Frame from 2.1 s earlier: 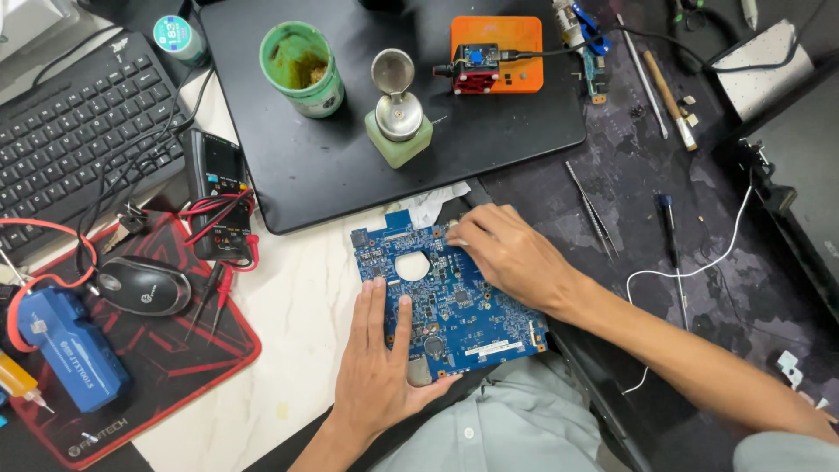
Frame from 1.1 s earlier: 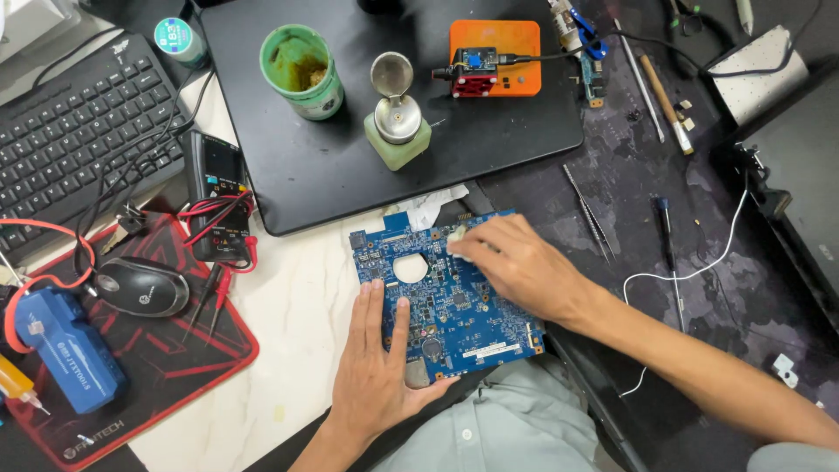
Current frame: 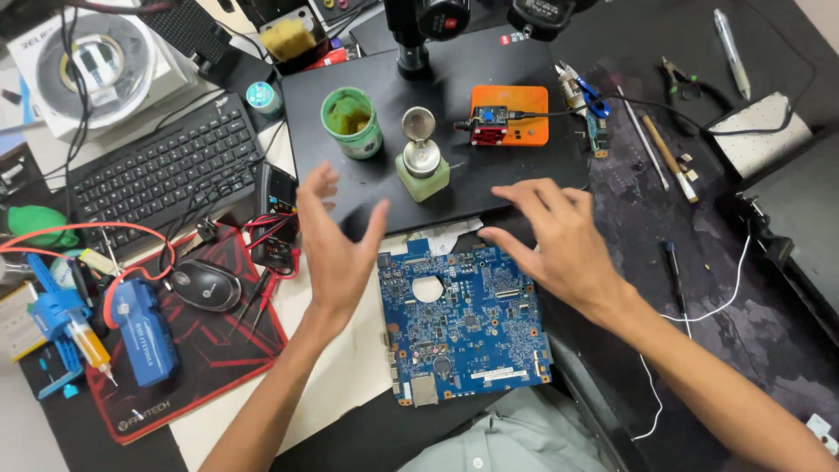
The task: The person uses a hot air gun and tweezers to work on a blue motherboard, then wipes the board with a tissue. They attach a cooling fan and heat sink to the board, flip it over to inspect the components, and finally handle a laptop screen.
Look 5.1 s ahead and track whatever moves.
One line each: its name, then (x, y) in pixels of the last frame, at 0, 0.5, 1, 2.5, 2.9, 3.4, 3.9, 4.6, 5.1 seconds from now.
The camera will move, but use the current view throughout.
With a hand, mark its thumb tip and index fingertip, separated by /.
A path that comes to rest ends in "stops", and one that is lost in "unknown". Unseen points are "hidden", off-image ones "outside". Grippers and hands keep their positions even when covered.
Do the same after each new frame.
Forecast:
blue motherboard: (463, 321) (463, 321) (463, 321) (463, 321) (467, 348) (442, 346) (531, 329) outside outside
green plastic jar: (351, 122) (314, 111) (306, 119) stops
green dispenser bottle with metal lid: (422, 168) (398, 145) (360, 110) stops
left hand: (390, 210)/(332, 169) (351, 127)/(292, 108) (360, 164)/(278, 129) (391, 354)/(364, 309) (379, 341)/(369, 306) (368, 333)/(369, 306) (461, 290)/(468, 267) (709, 387)/(715, 378) (709, 402)/(713, 389)
right hand: (489, 238)/(500, 192) (385, 170)/(411, 132) (373, 148)/(403, 92) (533, 272)/(539, 238) (530, 333)/(540, 292) (582, 305)/(570, 280) (736, 390)/(717, 345) outside outside

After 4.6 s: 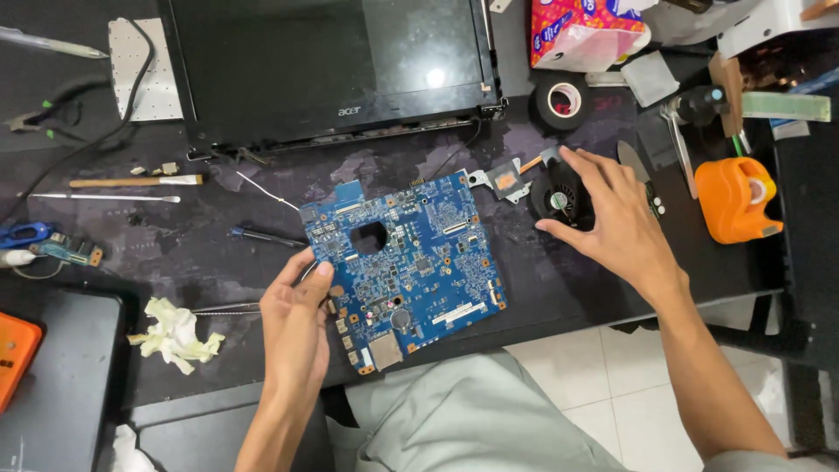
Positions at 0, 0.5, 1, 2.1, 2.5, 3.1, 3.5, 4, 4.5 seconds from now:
blue motherboard: (406, 271) (425, 276) (473, 246) (170, 448) (201, 447) (244, 469) outside outside (218, 410)
crumpled yellowish tissue: (177, 334) (177, 334) (177, 334) (177, 334) (177, 334) (189, 304) (149, 426) (121, 469) (120, 463)
cooling fan with copper heat sink: (548, 191) (599, 192) (592, 184) stops
metal tweezers: (227, 309) (227, 309) (227, 309) (227, 309) (234, 267) (212, 228) stops
left hand: (326, 265)/(330, 244) (347, 263)/(348, 243) (367, 246)/(373, 226) outside outside outside outside outside outside/(210, 457)
right hand: (542, 228)/(567, 148) (584, 221)/(636, 162) (642, 252)/(577, 220) (270, 375)/(235, 379) (215, 301)/(188, 281) (184, 334)/(157, 326) (115, 455)/(103, 452) (137, 430)/(82, 471) (282, 253)/(276, 240)

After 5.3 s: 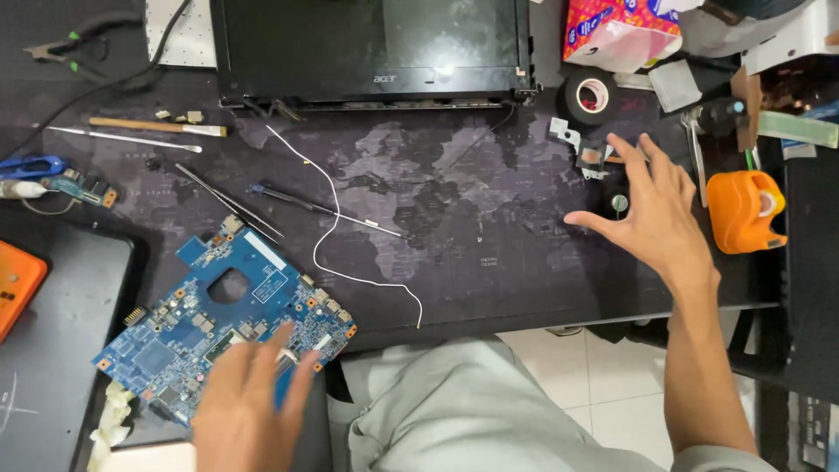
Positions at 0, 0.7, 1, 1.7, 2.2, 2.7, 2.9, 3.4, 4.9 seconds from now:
blue motherboard: (225, 328) (225, 328) (225, 328) (225, 328) (225, 328) (225, 328) (225, 328) (225, 328) (249, 354)
cooling fan with copper heat sink: (606, 181) (487, 260) (344, 234) (293, 303) (288, 299) (277, 301) (276, 300) (270, 304) (281, 288)
blue and black screwdriver: (315, 207) (315, 207) (315, 207) (315, 207) (315, 207) (315, 207) (315, 207) (315, 207) (322, 328)
left hand: (304, 360)/(277, 330) (372, 279)/(366, 233) (223, 351)/(190, 310) (235, 445)/(204, 438) (238, 434)/(201, 422) (242, 432)/(215, 419) (245, 426)/(219, 414) (246, 408)/(221, 397) (254, 392)/(237, 391)
right hand: (574, 218)/(618, 141) (497, 218)/(447, 248) (361, 205)/(334, 192) (302, 357)/(211, 288) (298, 342)/(208, 285) (289, 328)/(206, 289) (284, 321)/(206, 287) (318, 232)/(301, 223) (296, 345)/(277, 345)

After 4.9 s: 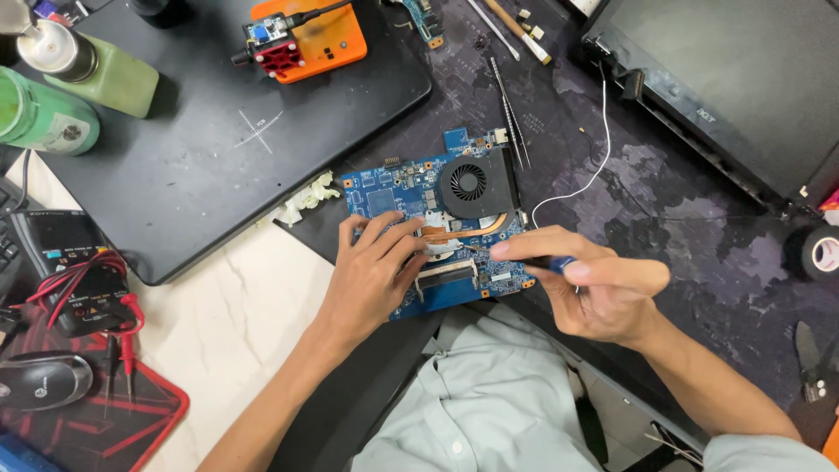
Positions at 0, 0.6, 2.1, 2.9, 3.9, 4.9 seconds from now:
blue and black screwdriver: (531, 261) (506, 263) (500, 259) (450, 281) (444, 306) (441, 289)
left hand: (426, 261)/(419, 250) (422, 257)/(420, 244) (410, 265)/(406, 252) stops
right hand: (534, 259)/(577, 253) (496, 283)/(530, 272) (505, 268)/(539, 254) (444, 304)/(447, 291) (438, 324)/(442, 320) (447, 306)/(442, 299)

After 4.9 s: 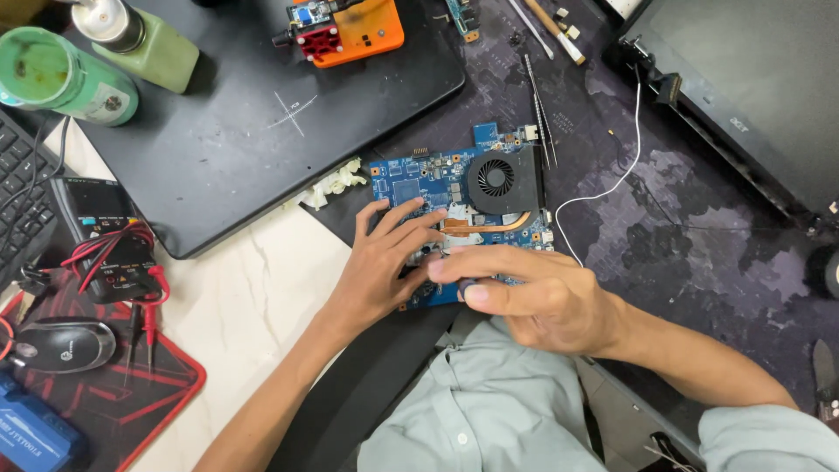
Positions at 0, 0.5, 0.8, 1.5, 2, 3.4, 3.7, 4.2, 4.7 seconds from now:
blue and black screwdriver: (465, 286) (478, 278) (462, 267) (454, 267) (464, 274) (455, 284) (462, 297) (566, 245) (576, 266)
left hand: (433, 265)/(439, 239) (431, 262)/(440, 241) (432, 265)/(437, 241) (430, 265)/(435, 241) (432, 264)/(435, 245) (432, 260)/(434, 246) (431, 262)/(434, 247) (437, 260)/(438, 247) (478, 252)/(480, 235)
right hand: (473, 302)/(474, 293) (476, 291)/(478, 286) (467, 291)/(464, 281) (456, 290)/(461, 274) (465, 298)/(478, 283) (461, 311)/(470, 306) (461, 315)/(466, 310) (570, 252)/(634, 251) (577, 262)/(632, 268)

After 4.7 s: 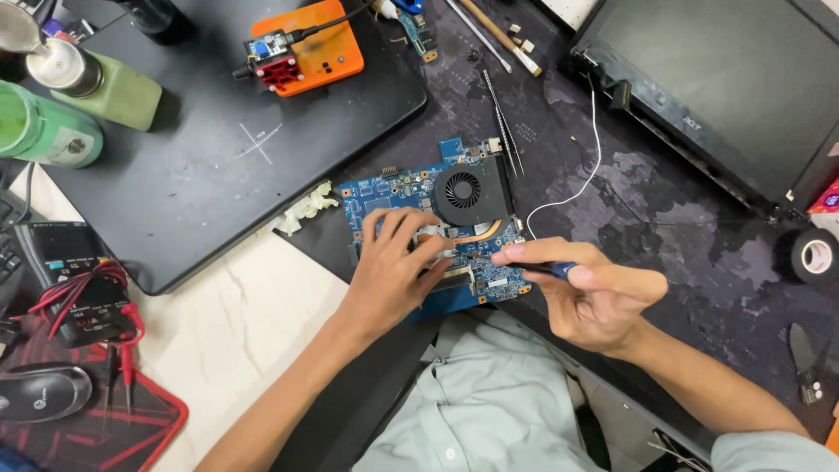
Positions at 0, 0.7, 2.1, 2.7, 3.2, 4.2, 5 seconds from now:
blue motherboard: (437, 239) (431, 235) (429, 234) (447, 235) (438, 239) (436, 252) (440, 213)
cooling fan with copper heat sink: (463, 206) (461, 204) (456, 204) (467, 205) (467, 205) (465, 229) (482, 204)
blue and black screwdriver: (535, 266) (513, 291) (484, 290) (621, 206) (641, 232) stops
left hand: (446, 261)/(446, 244) (451, 260)/(451, 246) (448, 261)/(452, 245) (435, 182)/(440, 158) (439, 145)/(444, 134) (450, 187)/(454, 144) (457, 241)/(510, 170)
right hand: (538, 262)/(584, 263) (511, 302)/(525, 304) (489, 307)/(492, 303) (597, 208)/(604, 181) (529, 252)/(539, 213) (497, 260)/(517, 230) (492, 216)/(532, 200)

